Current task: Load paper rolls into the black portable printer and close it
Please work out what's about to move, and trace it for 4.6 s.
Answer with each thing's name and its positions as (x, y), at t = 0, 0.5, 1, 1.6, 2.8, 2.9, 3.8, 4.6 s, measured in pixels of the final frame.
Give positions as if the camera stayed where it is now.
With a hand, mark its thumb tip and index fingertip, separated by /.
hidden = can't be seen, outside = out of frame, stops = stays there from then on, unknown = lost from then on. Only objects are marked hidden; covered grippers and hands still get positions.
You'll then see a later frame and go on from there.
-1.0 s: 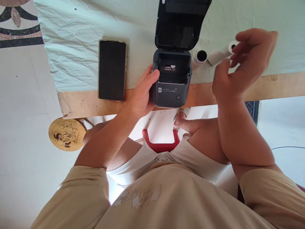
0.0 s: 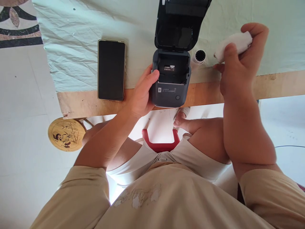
black portable printer: (173, 67) (173, 67) (173, 67) (174, 67) (173, 64) (173, 64) (169, 57) (169, 57)
white paper roll with narrow core: (222, 53) (227, 51) (226, 51) (214, 55) (220, 52) (220, 51) (179, 93) (172, 85)
left hand: (159, 71)/(170, 68) (159, 69)/(170, 68) (159, 70)/(171, 68) (160, 71)/(169, 68) (165, 68)/(164, 58) unknown

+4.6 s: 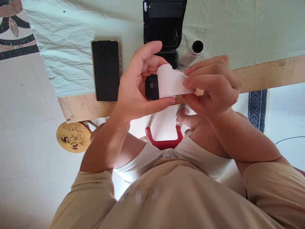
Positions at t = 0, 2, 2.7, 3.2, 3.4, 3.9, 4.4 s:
black portable printer: (162, 54) (162, 54) (161, 52) (157, 61) (162, 60) (175, 57) (174, 60)
white paper roll with narrow core: (167, 81) (187, 78) (168, 63) (169, 54) (180, 53) (179, 58) (172, 69)
left hand: (173, 114)/(161, 46) (158, 69)/(158, 66) (156, 68)/(155, 71) (138, 55)/(145, 57) (148, 63)/(149, 54) (166, 76)/(161, 57) (167, 77)/(161, 56)
right hand: (181, 86)/(188, 88) (182, 88)/(186, 64) (167, 74)/(163, 52) (167, 69)/(166, 39) (174, 69)/(178, 34) (179, 69)/(186, 61) (184, 63)/(176, 69)

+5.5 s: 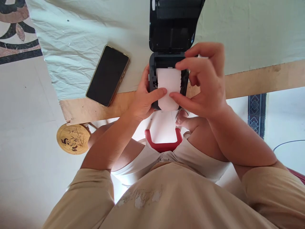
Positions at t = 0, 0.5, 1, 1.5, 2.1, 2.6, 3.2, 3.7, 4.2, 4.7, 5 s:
black portable printer: (169, 66) (172, 76) (170, 79) (169, 82) (170, 82) (171, 81) (174, 74) (174, 72) (172, 70) stops
white paper roll with narrow core: (169, 79) (173, 88) (170, 99) (168, 104) (169, 103) (169, 101) (174, 82) (174, 87) (258, 34) (225, 51) (222, 45)
left hand: (166, 88)/(157, 61) (171, 96)/(159, 59) (169, 95)/(156, 56) (163, 83)/(165, 64) (157, 75)/(166, 62) (150, 71)/(164, 71) (162, 76)/(167, 66) (166, 81)/(170, 66) (155, 73)/(169, 71) (151, 73)/(164, 75) (152, 74)/(165, 73)
right hand: (177, 90)/(182, 62) (191, 75)/(186, 69) (180, 87)/(177, 78) (177, 90)/(177, 70) (181, 87)/(178, 67) (179, 90)/(181, 62) (205, 62)/(214, 59) (179, 88)/(177, 82) (265, 38)/(239, 32) (208, 58)/(219, 49) (214, 55)/(221, 38)

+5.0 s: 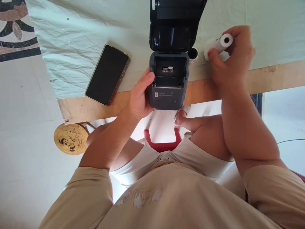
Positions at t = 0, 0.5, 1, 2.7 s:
thin paper roll with wide black core: (193, 55) (192, 57) (193, 59) (173, 81)
left hand: (152, 73)/(165, 71) (149, 71)/(162, 70) (148, 74)/(161, 69) (168, 91)/(159, 59)
right hand: (213, 55)/(219, 39) (186, 70)/(187, 43) (197, 60)/(194, 45) unknown

